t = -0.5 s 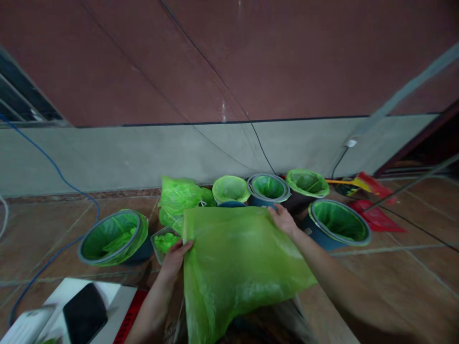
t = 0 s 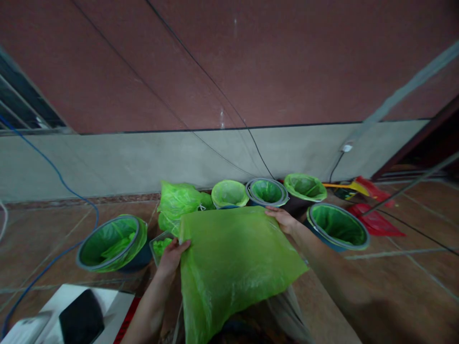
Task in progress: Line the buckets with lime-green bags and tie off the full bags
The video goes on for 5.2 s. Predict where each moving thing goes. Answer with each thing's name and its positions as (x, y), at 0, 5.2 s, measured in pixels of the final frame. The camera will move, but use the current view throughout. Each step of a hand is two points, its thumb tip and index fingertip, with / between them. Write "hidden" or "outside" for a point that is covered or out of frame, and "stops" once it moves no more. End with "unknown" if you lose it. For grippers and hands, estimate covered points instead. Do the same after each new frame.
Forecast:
lime-green plastic bag: (235, 263) (242, 226)
left hand: (192, 242)/(188, 239) (225, 229)/(227, 233)
right hand: (265, 212)/(266, 207) (261, 213)/(260, 214)

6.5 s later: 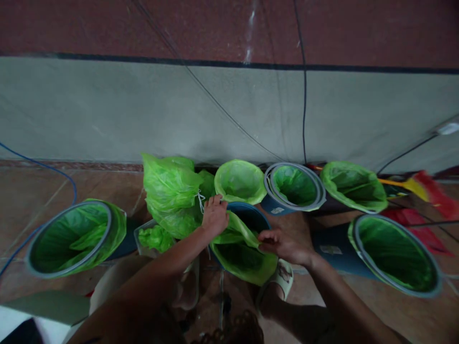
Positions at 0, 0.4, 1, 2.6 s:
lime-green plastic bag: (244, 250) (245, 253) (253, 244) (248, 253)
left hand: (228, 213)/(228, 205) (246, 223)/(245, 224) (213, 216)/(215, 215) (221, 223)/(222, 223)
right hand: (259, 248)/(260, 250) (249, 231)/(246, 223) (290, 211)/(287, 209) (269, 233)/(268, 236)

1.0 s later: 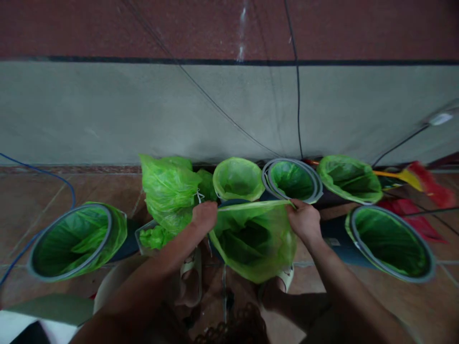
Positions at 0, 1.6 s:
lime-green plastic bag: (252, 239) (249, 248)
left hand: (212, 213)/(214, 213) (221, 220)/(222, 220)
right hand: (288, 205)/(285, 204) (268, 228)/(267, 231)

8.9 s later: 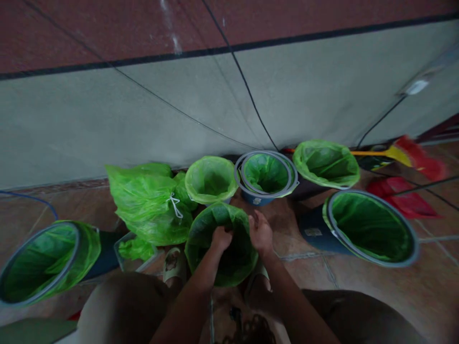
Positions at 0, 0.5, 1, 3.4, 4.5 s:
left hand: (233, 232)/(234, 233) (231, 217)/(228, 214) (240, 227)/(238, 221) (225, 233)/(224, 233) (211, 208)/(211, 196)
right hand: (250, 216)/(253, 211) (245, 220)/(245, 219) unknown

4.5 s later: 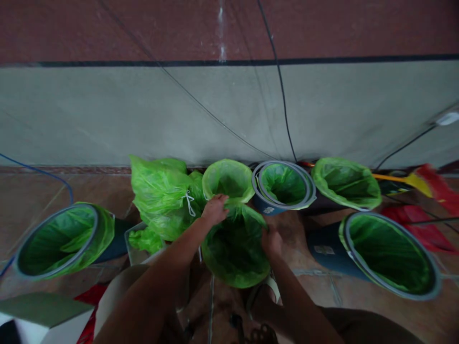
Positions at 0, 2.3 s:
grey plastic bucket rim ring: (284, 185) (238, 238)
left hand: (227, 211)/(228, 198) (209, 214)/(211, 219)
right hand: (263, 230)/(264, 229) (270, 247)/(271, 253)

